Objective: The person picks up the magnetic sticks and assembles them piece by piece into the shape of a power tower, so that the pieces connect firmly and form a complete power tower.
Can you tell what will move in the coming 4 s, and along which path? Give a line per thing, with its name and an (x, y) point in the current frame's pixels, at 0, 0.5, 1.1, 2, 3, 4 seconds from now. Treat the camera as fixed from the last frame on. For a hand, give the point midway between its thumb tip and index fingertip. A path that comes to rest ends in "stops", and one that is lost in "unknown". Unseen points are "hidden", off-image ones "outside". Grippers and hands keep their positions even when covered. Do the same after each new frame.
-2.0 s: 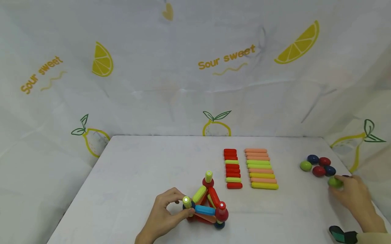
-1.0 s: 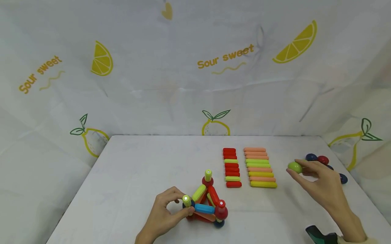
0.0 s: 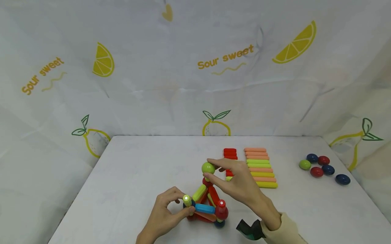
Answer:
green magnetic ball: (305, 165) (305, 165) (305, 165) (304, 165) (229, 165) (185, 193)
right hand: (212, 170) (218, 165) (302, 152) (311, 165) (234, 167) (187, 197)

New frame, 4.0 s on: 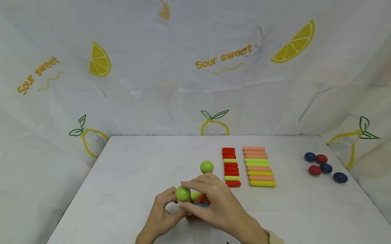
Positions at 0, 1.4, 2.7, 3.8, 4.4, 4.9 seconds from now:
red magnetic ball: (315, 170) (315, 172) (307, 169) (246, 175) (220, 197) (219, 198)
right hand: (186, 197) (317, 171) (310, 169) (247, 178) (219, 201) (224, 199)

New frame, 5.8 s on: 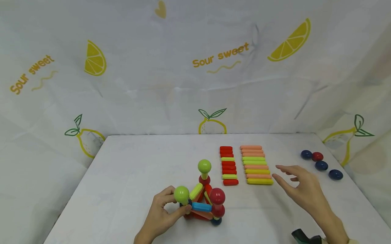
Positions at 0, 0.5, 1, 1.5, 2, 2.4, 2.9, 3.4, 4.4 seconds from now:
magnetic stick tower: (203, 203) (203, 203) (203, 204) (205, 203) (208, 204) (206, 205) (205, 206) (204, 205) (196, 197)
green magnetic ball: (181, 194) (181, 194) (182, 194) (184, 195) (189, 196) (188, 196) (188, 195) (188, 195) (175, 178)
red magnetic ball: (217, 197) (217, 197) (218, 197) (221, 196) (225, 193) (222, 195) (221, 199) (220, 199) (201, 196)
long yellow magnetic stick: (260, 182) (256, 181) (255, 184) (247, 176) (205, 175) (204, 196) (206, 201) (205, 199) (187, 189)
left hand: (194, 206) (194, 206) (194, 206) (197, 206) (201, 207) (200, 207) (200, 206) (200, 207) (193, 192)
right hand: (280, 174) (259, 188) (258, 187) (249, 177) (210, 180) (204, 199) (205, 204) (204, 203) (252, 176)

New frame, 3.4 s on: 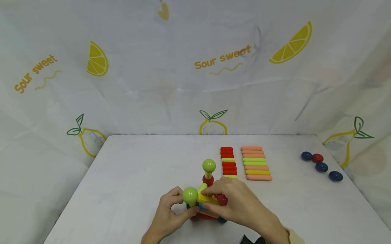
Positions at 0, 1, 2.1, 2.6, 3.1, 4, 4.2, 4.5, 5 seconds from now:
magnetic stick tower: (205, 205) (197, 197) (209, 198) (208, 198) (208, 199) (205, 197) (205, 197) (205, 197) (208, 199)
green magnetic ball: (209, 166) (208, 165) (227, 187) (227, 187) (228, 187) hidden hidden hidden (228, 186)
green magnetic ball: (190, 195) (177, 178) (202, 162) stops
red magnetic ball: (221, 199) (202, 196) (193, 190) (193, 190) (194, 192) (189, 197) (190, 199) (193, 198) (193, 197)
long yellow magnetic stick: (207, 199) (189, 189) (200, 182) (200, 179) (200, 175) (199, 182) stops
long peach magnetic stick: (259, 178) (259, 177) (254, 181) (231, 169) (207, 184) (210, 200) stops
left hand: (202, 207) (194, 192) (204, 202) (205, 198) (206, 199) (205, 200) (200, 197) (200, 196) (204, 196)
right hand: (206, 203) (252, 177) (253, 182) (232, 174) (209, 190) (209, 206) (211, 204) (210, 204) (222, 186)

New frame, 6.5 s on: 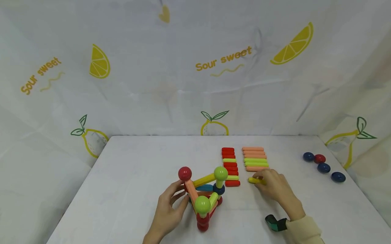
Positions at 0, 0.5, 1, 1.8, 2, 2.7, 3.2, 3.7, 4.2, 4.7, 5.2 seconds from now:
magnetic stick tower: (204, 198) (207, 196) (215, 203) (213, 202) (213, 202) (212, 201) (215, 203) stops
green magnetic ball: (221, 174) (225, 178) (237, 204) stops
red magnetic ball: (185, 174) (189, 172) (212, 167) stops
long yellow magnetic stick: (204, 180) (208, 181) (223, 191) (218, 187) (218, 186) (217, 186) (220, 189) stops
long peach magnetic stick: (192, 191) (194, 189) (207, 186) stops
long yellow magnetic stick: (256, 180) (246, 166) (222, 177) (219, 208) (218, 207) stops
short red magnetic stick: (232, 183) (232, 183) (232, 183) (232, 183) (232, 183) (232, 183) (232, 183) (232, 183) (232, 185) (232, 174) (220, 200)
left hand: (194, 189) (208, 196) (213, 210) (210, 205) stops
right hand: (259, 184) (246, 166) (225, 179) (219, 213) (216, 212) (212, 208) (241, 169) (236, 189) (237, 189) (235, 178) (221, 206)

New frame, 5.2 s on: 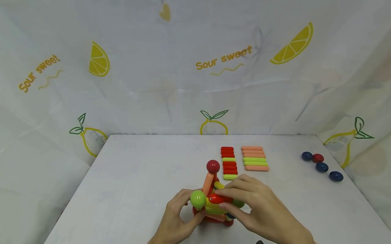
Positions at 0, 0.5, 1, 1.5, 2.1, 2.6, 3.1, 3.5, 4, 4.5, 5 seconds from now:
magnetic stick tower: (214, 202) (214, 202) (214, 202) (203, 195) (202, 193) (202, 194) (208, 202) (207, 202) (207, 205) (205, 205) (203, 205)
green magnetic ball: (198, 199) (198, 199) (198, 199) (183, 180) (183, 178) (184, 178) (193, 176) (195, 175) (202, 173) stops
green magnetic ball: (238, 202) (238, 202) (238, 202) (214, 203) (212, 202) (211, 204) (197, 215) (195, 213) (190, 208) (189, 207) (185, 206)
red magnetic ball: (213, 167) (213, 167) (213, 167) (214, 165) (214, 165) (216, 167) (228, 188) (227, 191) (229, 201) (228, 203) (226, 204)
long yellow magnetic stick: (219, 186) (219, 186) (219, 186) (214, 189) (214, 188) (214, 189) (214, 207) (212, 208) (208, 209) (206, 208) (206, 213)
long peach magnetic stick: (208, 184) (208, 184) (208, 184) (202, 177) (202, 177) (203, 177) (209, 189) (209, 189) (207, 187) stops
long yellow magnetic stick: (214, 207) (214, 207) (214, 207) (196, 199) (196, 198) (195, 198) hidden hidden hidden hidden hidden
short red magnetic stick: (221, 199) (217, 199) (217, 198) (197, 191) (196, 190) (197, 190) (194, 194) (194, 194) (196, 189) stops
short lime green magnetic stick: (230, 177) (230, 177) (230, 177) (230, 177) (229, 177) (229, 179) (231, 175) (223, 173) (209, 196) (208, 201) (204, 204)
left hand: (209, 203) (209, 204) (208, 204) (189, 191) (200, 189) (202, 190) (201, 196) (203, 196) (199, 194) (200, 195) (197, 197)
right hand: (221, 204) (219, 206) (218, 201) (239, 171) (236, 180) (233, 183) (234, 178) (225, 178) (211, 202) (209, 208) (208, 202)

